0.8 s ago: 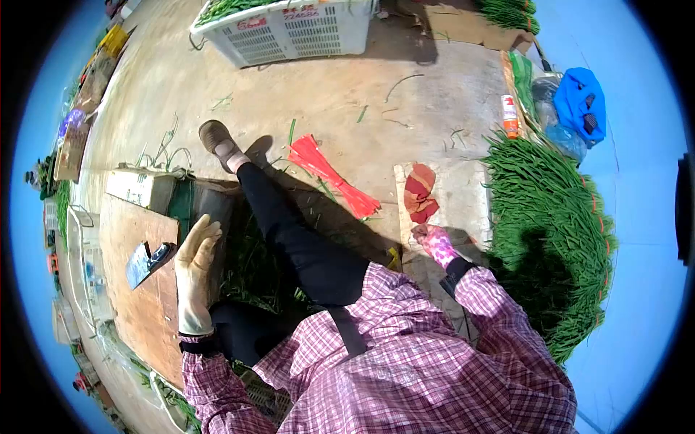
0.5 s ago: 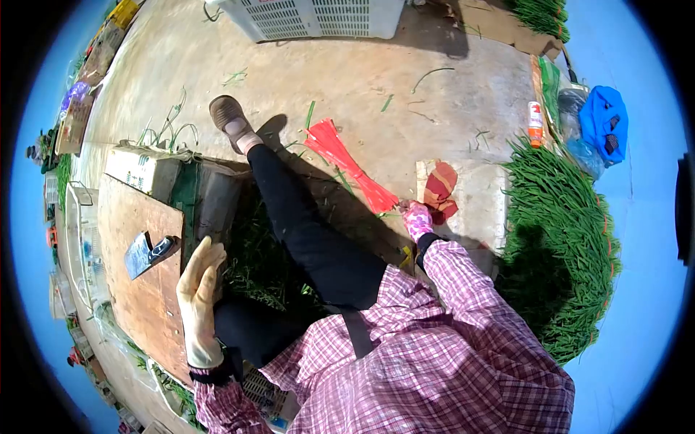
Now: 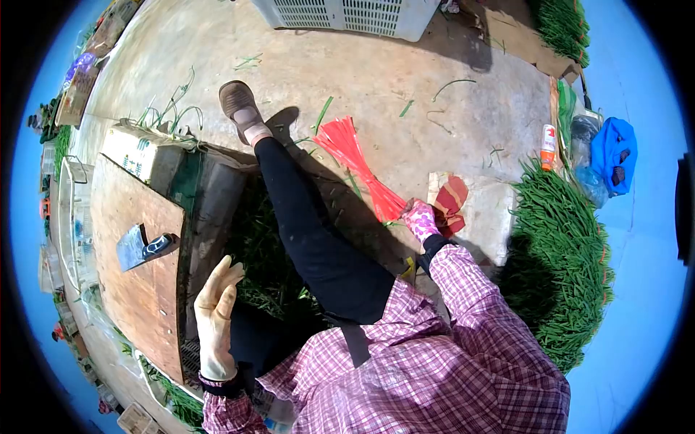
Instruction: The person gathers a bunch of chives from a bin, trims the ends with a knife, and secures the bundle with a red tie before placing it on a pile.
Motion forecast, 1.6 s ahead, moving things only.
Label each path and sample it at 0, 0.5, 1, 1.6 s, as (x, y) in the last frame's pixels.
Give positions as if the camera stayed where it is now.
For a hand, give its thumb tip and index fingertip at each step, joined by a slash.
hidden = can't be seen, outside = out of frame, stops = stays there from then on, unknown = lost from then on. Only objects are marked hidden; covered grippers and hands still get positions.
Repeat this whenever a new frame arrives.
single red plastic tie: hidden (406, 216) (436, 271) (382, 186)
left hand: (236, 288)/(228, 260) (249, 297)/(244, 268) (426, 273)/(430, 260) (339, 207)/(352, 198)
right hand: (400, 213)/(403, 210) (410, 220)/(407, 221) (446, 281)/(452, 271) (394, 211)/(385, 209)

